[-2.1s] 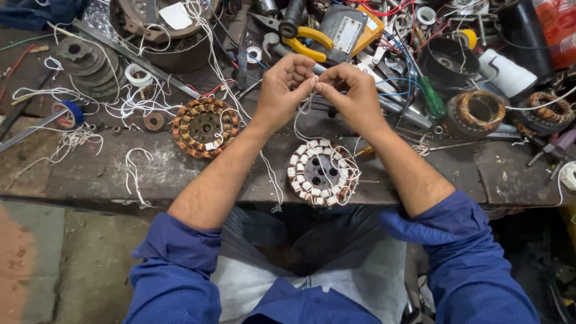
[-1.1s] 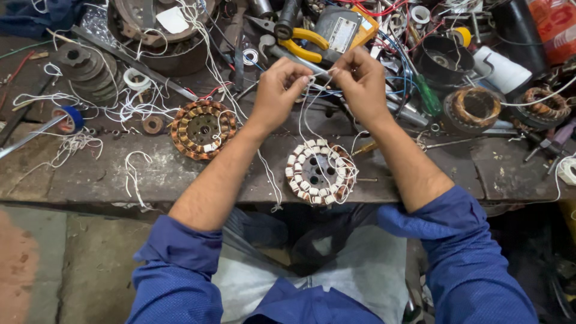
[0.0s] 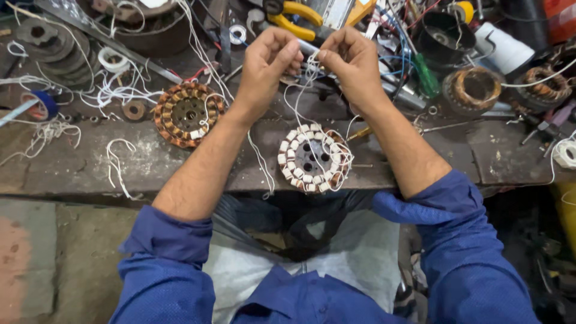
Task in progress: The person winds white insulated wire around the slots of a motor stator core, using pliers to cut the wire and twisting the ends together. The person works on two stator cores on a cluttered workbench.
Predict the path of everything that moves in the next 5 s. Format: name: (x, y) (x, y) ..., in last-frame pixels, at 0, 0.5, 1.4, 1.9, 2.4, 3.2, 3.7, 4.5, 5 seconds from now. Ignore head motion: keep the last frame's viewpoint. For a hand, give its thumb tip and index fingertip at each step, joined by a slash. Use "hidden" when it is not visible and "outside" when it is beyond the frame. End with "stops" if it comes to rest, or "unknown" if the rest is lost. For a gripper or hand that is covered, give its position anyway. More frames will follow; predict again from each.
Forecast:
white string tied to the white-insulated stator: (308, 74) (298, 74) (313, 80) (302, 84) (381, 101) (287, 104) (282, 109) (275, 107) (295, 87)
left hand: (294, 48)/(295, 50) (288, 47)/(288, 45) (309, 74)/(307, 69) (235, 22)/(246, 32) (236, 21)/(237, 35) (281, 46)/(287, 56) (201, 20)/(205, 40) (232, 35)/(275, 35) (292, 56)/(281, 57)
right hand: (320, 55)/(325, 53) (319, 73)/(312, 62) (323, 49)/(326, 48) (345, 45)/(352, 60) (462, 6)/(440, 28) (429, 22)/(427, 46) unknown

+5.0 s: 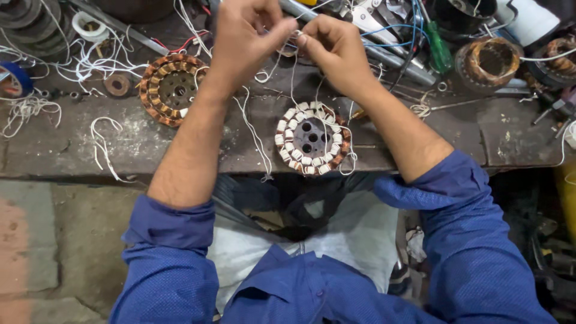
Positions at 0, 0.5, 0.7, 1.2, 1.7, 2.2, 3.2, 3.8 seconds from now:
white string tied to the white-insulated stator: (294, 59) (297, 62) (299, 63) (303, 62) (306, 63) (307, 66) (307, 61) (302, 67)
left hand: (290, 21)/(278, 22) (297, 36)/(291, 31) (293, 35)/(290, 30) (296, 35)/(289, 32) (299, 39)/(295, 36) (298, 40)/(293, 35) (305, 36)/(295, 29) (303, 38)/(297, 32)
right hand: (300, 38)/(303, 44) (299, 40)/(305, 36) (303, 40)/(307, 37) (306, 39)/(316, 36) (309, 39)/(313, 32) (312, 42)/(316, 38) (310, 35)/(315, 35) (311, 33)/(313, 30)

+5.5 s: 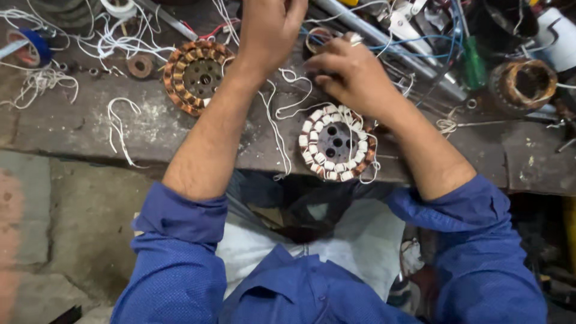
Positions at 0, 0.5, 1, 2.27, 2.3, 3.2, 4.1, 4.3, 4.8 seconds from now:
white string tied to the white-insulated stator: (297, 88) (284, 111) (313, 66) (332, 51) (331, 50) (339, 54) (336, 68) (335, 68) (331, 76)
right hand: (320, 81)/(312, 66) (296, 111)/(288, 107) (330, 42)/(333, 40) (353, 22)/(354, 15) (353, 22)/(354, 15) (357, 28)/(364, 19) (360, 27)/(368, 23) (358, 31)/(368, 25) (358, 39)/(367, 31)

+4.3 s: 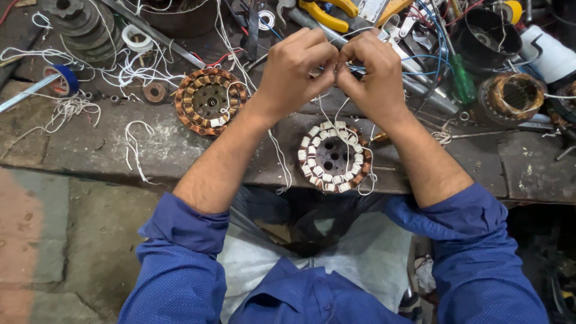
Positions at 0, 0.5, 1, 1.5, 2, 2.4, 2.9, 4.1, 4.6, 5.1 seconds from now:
white string tied to the white-insulated stator: (321, 99) (319, 106) (319, 103) (318, 101) (323, 96) (331, 85) (327, 87) (326, 88) (326, 93) (324, 96)
left hand: (333, 66)/(327, 61) (333, 74)/(328, 69) (333, 74)/(329, 68) (333, 77)/(330, 72) (332, 71)/(325, 66) (336, 67)/(333, 64) (331, 65)/(326, 63) (331, 63)/(323, 58) (332, 66)/(328, 62) (331, 66)/(326, 63)

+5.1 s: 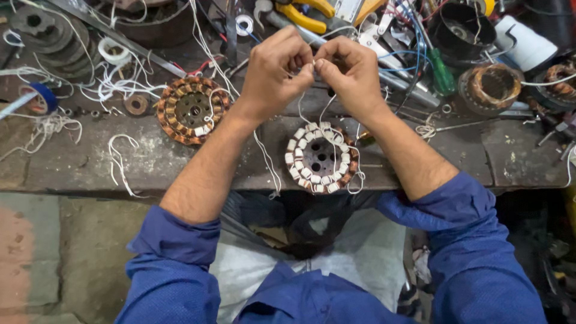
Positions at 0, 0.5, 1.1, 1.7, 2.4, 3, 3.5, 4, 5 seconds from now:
white string tied to the white-insulated stator: (304, 95) (306, 94) (311, 86) (299, 65) (311, 88) (330, 73) (328, 71) (310, 80) (311, 82)
left hand: (309, 65)/(304, 63) (310, 65)/(303, 62) (315, 67)/(308, 67) (284, 31)/(282, 32) (317, 58)/(314, 57) outside outside/(203, 1) (316, 54)/(318, 47) (298, 32)/outside
right hand: (319, 64)/(321, 62) (319, 66)/(324, 62) (327, 61)/(327, 61) (398, 79)/outside (322, 68)/(322, 54) (341, 35)/(345, 33) (337, 37)/(340, 35) (324, 55)/(330, 48) (323, 47)/(327, 44)

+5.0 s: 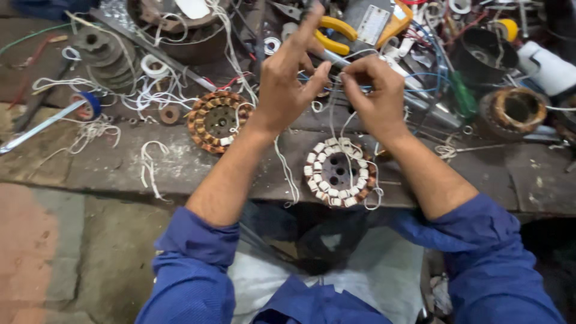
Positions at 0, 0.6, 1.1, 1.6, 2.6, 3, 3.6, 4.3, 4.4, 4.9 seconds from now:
left hand: (322, 62)/(310, 18) (250, 21)/outside (252, 24)/outside (261, 28)/outside (258, 31)/outside (261, 33)/outside (268, 33)/outside (237, 15)/outside outside unknown

